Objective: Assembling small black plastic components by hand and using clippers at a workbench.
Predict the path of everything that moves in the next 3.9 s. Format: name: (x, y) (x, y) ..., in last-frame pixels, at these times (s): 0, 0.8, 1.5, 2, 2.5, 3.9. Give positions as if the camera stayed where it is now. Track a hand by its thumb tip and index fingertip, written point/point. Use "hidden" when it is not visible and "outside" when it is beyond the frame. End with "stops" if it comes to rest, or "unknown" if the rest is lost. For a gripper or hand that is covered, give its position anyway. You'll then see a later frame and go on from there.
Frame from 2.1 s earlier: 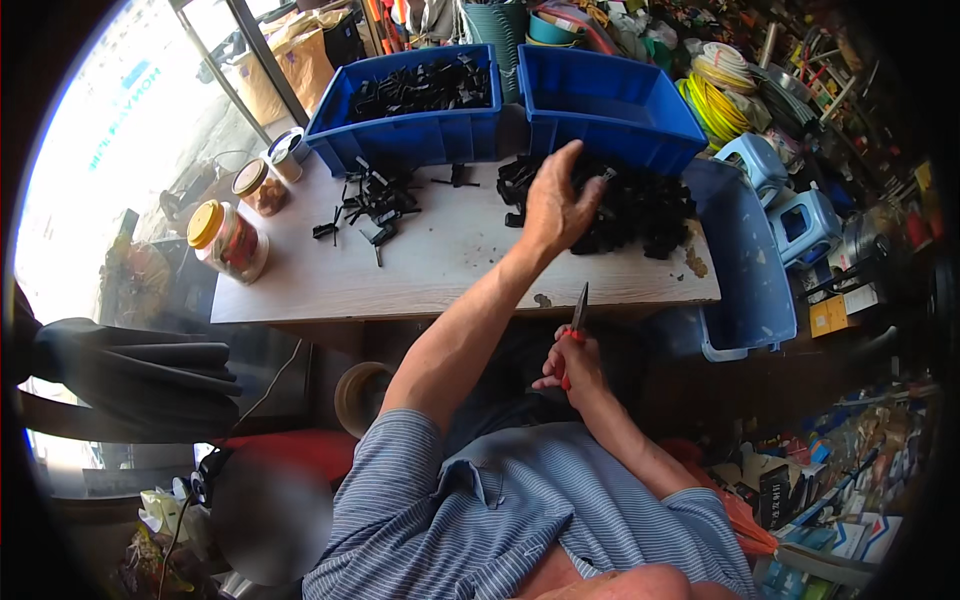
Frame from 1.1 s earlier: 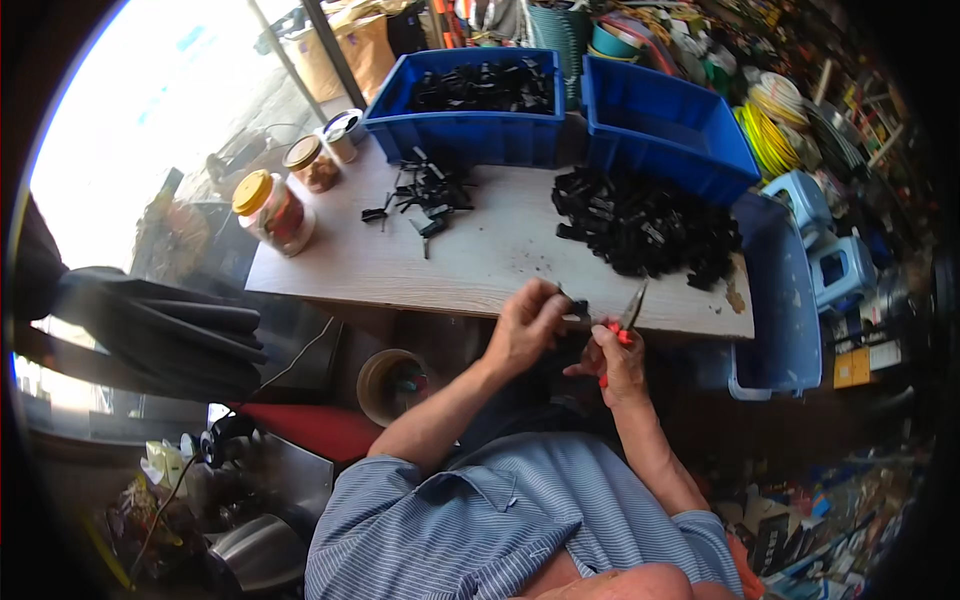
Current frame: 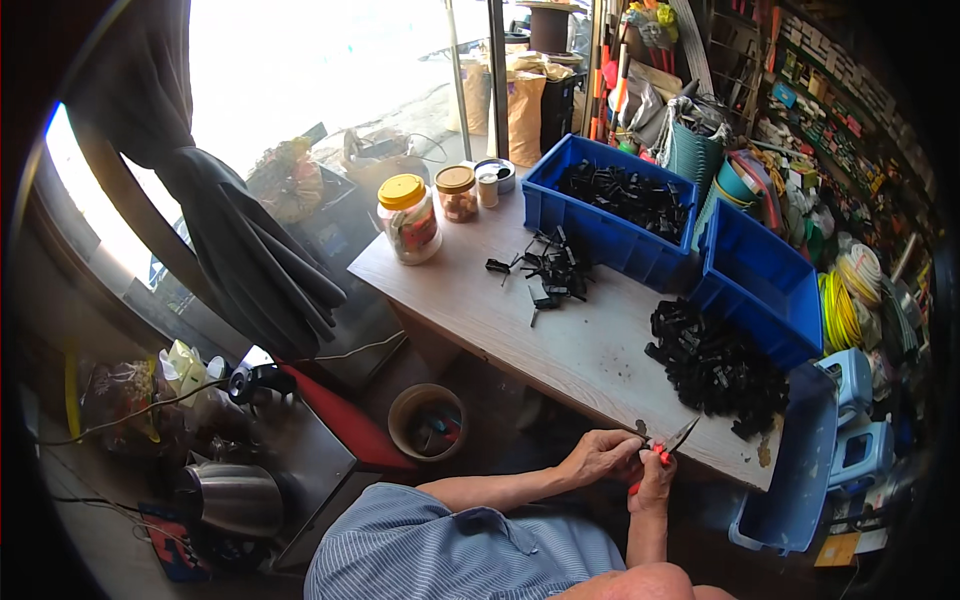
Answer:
red-handled scissors: (665, 451) (644, 461) (655, 454) (646, 444) (627, 455) (626, 456)
small black plastic part: (636, 453) (613, 465) (624, 458) (620, 410) (640, 407) (645, 409)
left hand: (634, 439)/(641, 446) (621, 447)/(620, 454) (615, 472)/(629, 447) (613, 422)/(615, 410) (633, 416)/(632, 406) (638, 417)/(634, 410)
right hand: (645, 452)/(650, 442) (622, 457)/(628, 462) (642, 444)/(641, 446) (628, 443)/(625, 446) (609, 452)/(608, 439) (607, 453)/(604, 444)

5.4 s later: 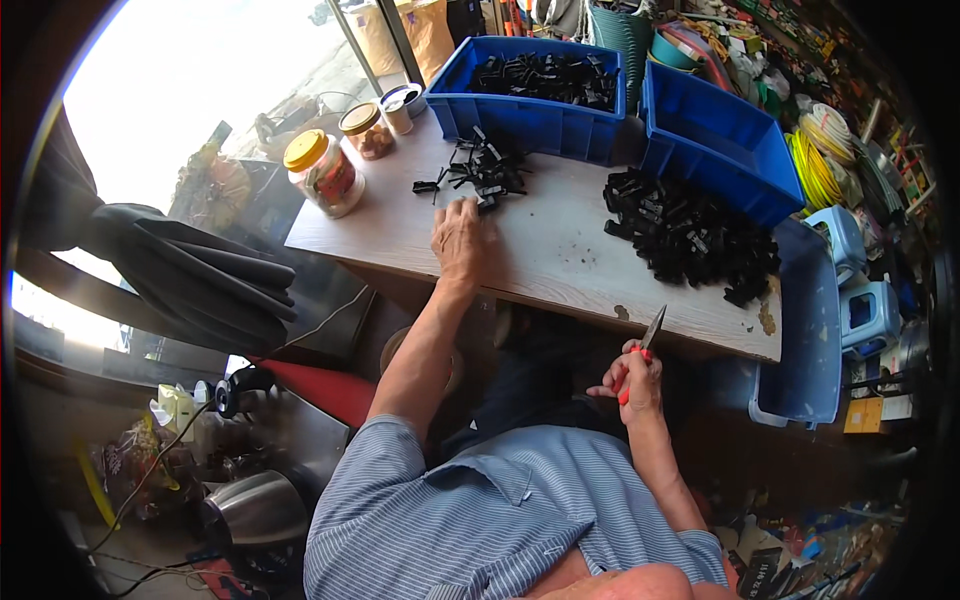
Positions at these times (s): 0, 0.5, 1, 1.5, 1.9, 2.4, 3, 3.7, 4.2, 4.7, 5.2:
red-handled scissors: (643, 351) (639, 345) (645, 338) (632, 340) (628, 345) (624, 349) (640, 340) (634, 345) (636, 345) (616, 348) (609, 349)
small black plastic part: (485, 206) (548, 246) (613, 333) (594, 344) (596, 345) (599, 347) (602, 348) (589, 365) (600, 332) (610, 294) (612, 296)
left hand: (488, 216)/(479, 197) (542, 264)/(538, 250) (608, 346)/(613, 327) (585, 328)/(594, 321) (598, 339)/(604, 346) (600, 340)/(599, 350) (590, 356)/(605, 335) (588, 381)/(598, 348) (596, 348)/(595, 333) (604, 305)/(602, 294) (606, 306)/(602, 294)
right hand: (626, 355)/(624, 349) (621, 344)/(618, 344) (622, 339)/(622, 332) (609, 346)/(611, 339) (605, 352)/(610, 349) (600, 352)/(607, 354) (618, 335)/(621, 339) (615, 342)/(616, 343) (622, 331)/(614, 337) (595, 349)/(592, 345) (590, 349)/(590, 337)

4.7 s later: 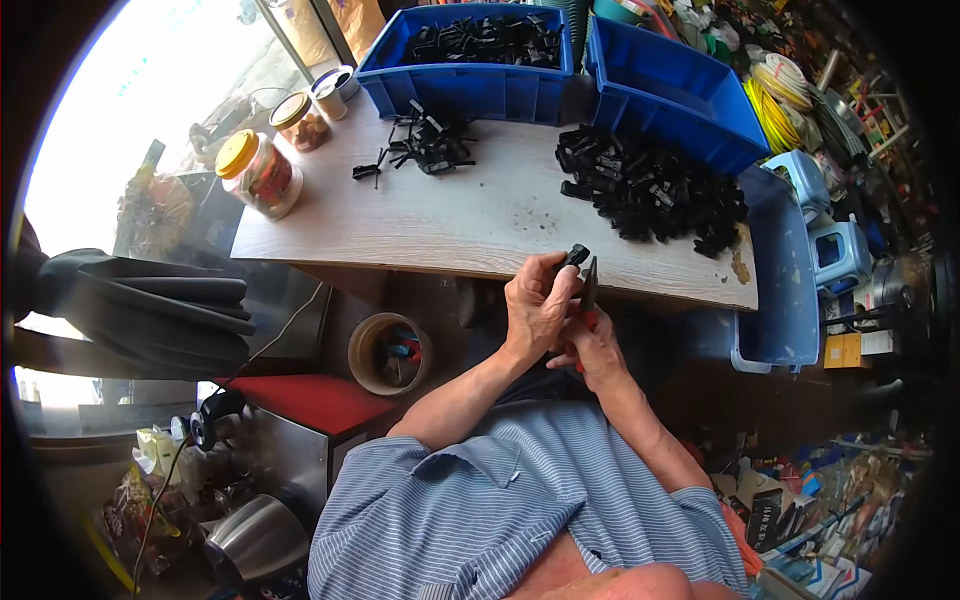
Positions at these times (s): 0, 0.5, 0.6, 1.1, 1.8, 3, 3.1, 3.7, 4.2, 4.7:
red-handled scissors: (586, 312) (580, 314) (580, 314) (582, 316) (627, 303) (614, 312) (611, 311) (604, 295) stops
small black plastic part: (574, 258) (576, 260) (576, 260) (610, 244) (657, 222) hidden hidden hidden hidden hidden
small black plastic part: (365, 171) (365, 171) (365, 171) (365, 171) (365, 171) (373, 182) (373, 186) (552, 288) (561, 291) hidden
right hand: (565, 317)/(561, 312) (560, 317)/(558, 303) (560, 317)/(559, 305) (560, 316)/(557, 309) (608, 290)/(603, 299) (598, 312)/(595, 323) (596, 313)/(592, 322) (583, 296)/(583, 296) stops

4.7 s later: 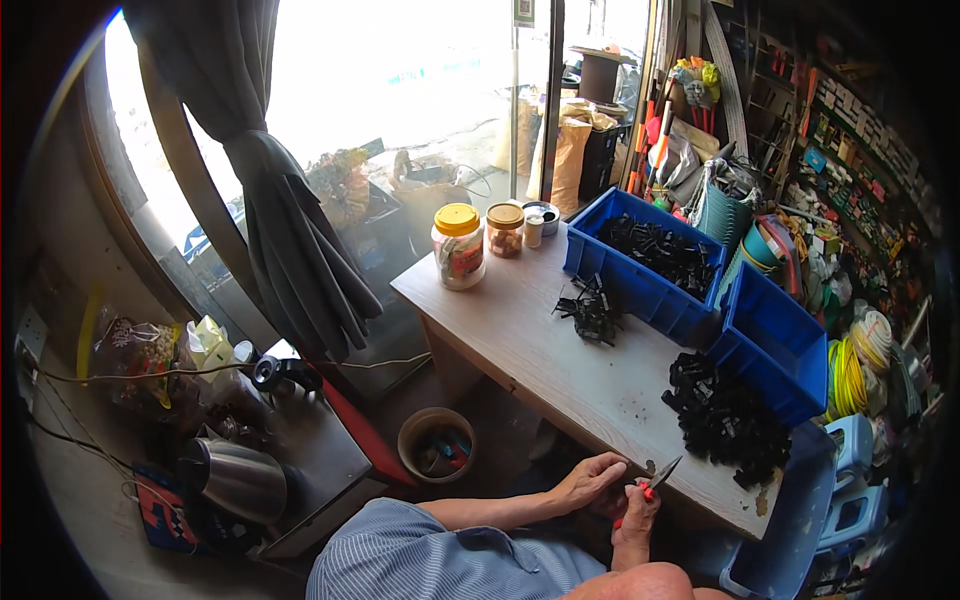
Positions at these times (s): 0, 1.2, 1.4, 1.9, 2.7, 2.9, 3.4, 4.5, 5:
red-handled scissors: (648, 489) (651, 492) (647, 493) (640, 495) (621, 488) (618, 491) (616, 494) (654, 506) (656, 508)
small black plastic part: hidden (620, 481) (614, 489) (609, 495) (629, 438) (636, 444) (639, 450) hidden hidden
left hand: (622, 466)/(626, 468) (612, 481)/(622, 477) (605, 499)/(621, 476) (604, 509)/(613, 490) (621, 446)/(623, 439) (628, 452)/(629, 443) (631, 458)/(632, 447) (608, 351)/(618, 328) (592, 358)/(598, 340)
right hand: (630, 486)/(635, 479) (632, 483)/(631, 487) (631, 487)/(629, 489) (627, 488)/(623, 491) (605, 486)/(603, 479) (603, 488)/(601, 478) (600, 488)/(601, 479) (641, 501)/(637, 502) (643, 505)/(641, 504)

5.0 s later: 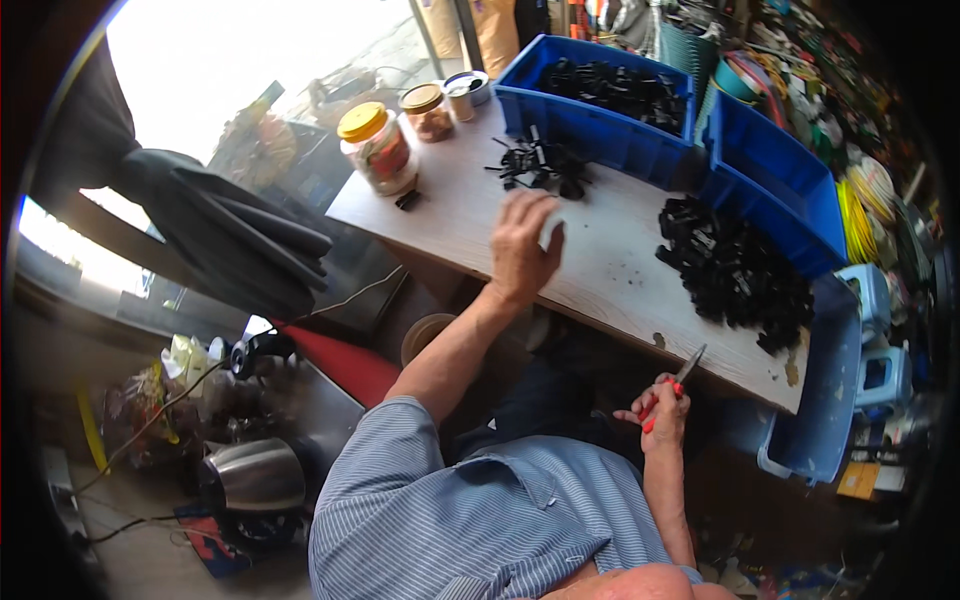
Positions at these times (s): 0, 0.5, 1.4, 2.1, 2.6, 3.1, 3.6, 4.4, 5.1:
red-handled scissors: (675, 384) (670, 384) (656, 368) (662, 364) (651, 367) (665, 363) (657, 372) (654, 368) (633, 378)
small black plastic part: (406, 199) (449, 203) (636, 349) hidden hidden (622, 366) (617, 382) (616, 352) (617, 323)
left hand: (556, 225)/(556, 203) (449, 206)/(451, 195) (625, 335)/(632, 319) (635, 357)/(640, 348) (629, 351)/(627, 359) (615, 359)/(629, 348) (614, 399)/(624, 370) (613, 360)/(608, 349) (615, 334)/(614, 324)
right hand: (659, 382)/(657, 381) (654, 383)/(651, 386) (636, 360)/(629, 359) (644, 363)/(649, 353) (630, 367)/(632, 362) (646, 355)/(644, 359) (638, 366)/(637, 365) (639, 366)/(634, 374) (608, 375)/(605, 365)

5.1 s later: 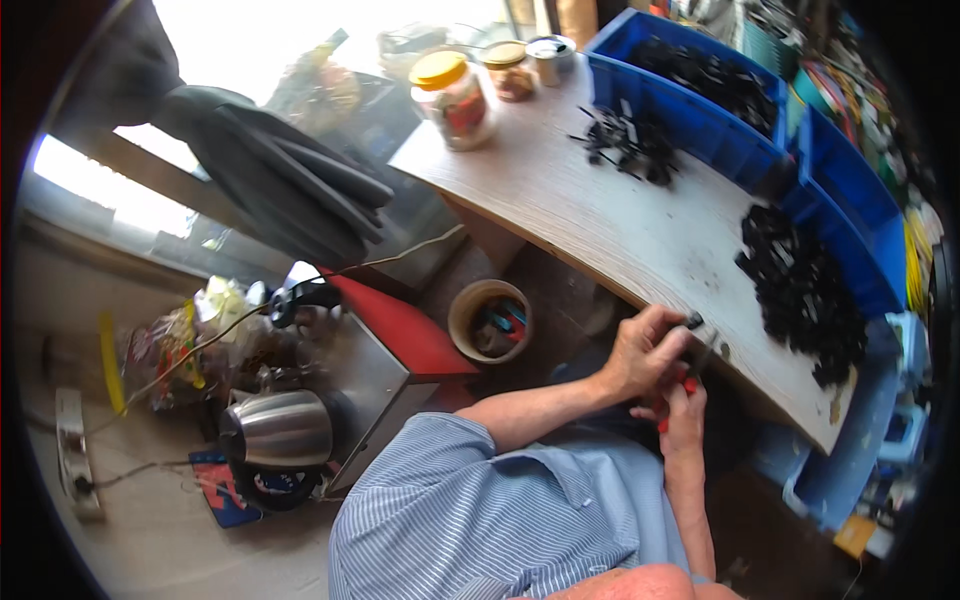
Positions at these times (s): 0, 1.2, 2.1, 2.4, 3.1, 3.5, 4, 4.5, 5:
red-handled scissors: (690, 381) (669, 380) (706, 388) (700, 384) (699, 387) (697, 387) (697, 384) (715, 383) (709, 385)
small black plastic part: (691, 322) (684, 327) (767, 215) hidden hidden hidden hidden hidden hidden
small black plastic part: (658, 174) (658, 174) (658, 174) (651, 160) (677, 210) (696, 232) (696, 296) (688, 369) (680, 371)
left hand: (683, 332)/(682, 322) (677, 333)/(677, 325) (759, 239)/(768, 210) (651, 192)/(663, 167) (683, 212)/(677, 191) (684, 242)/(690, 230) (699, 236)/(690, 220) (681, 363)/(694, 345) (675, 384)/(686, 351)
right hand: (666, 373)/(664, 362) (649, 381)/(646, 369) (688, 388)/(687, 378) (686, 382)/(682, 375) (684, 384)/(682, 377) (682, 382)/(679, 380) (681, 382)/(678, 379) (700, 373)/(692, 380) (691, 376)/(691, 375)

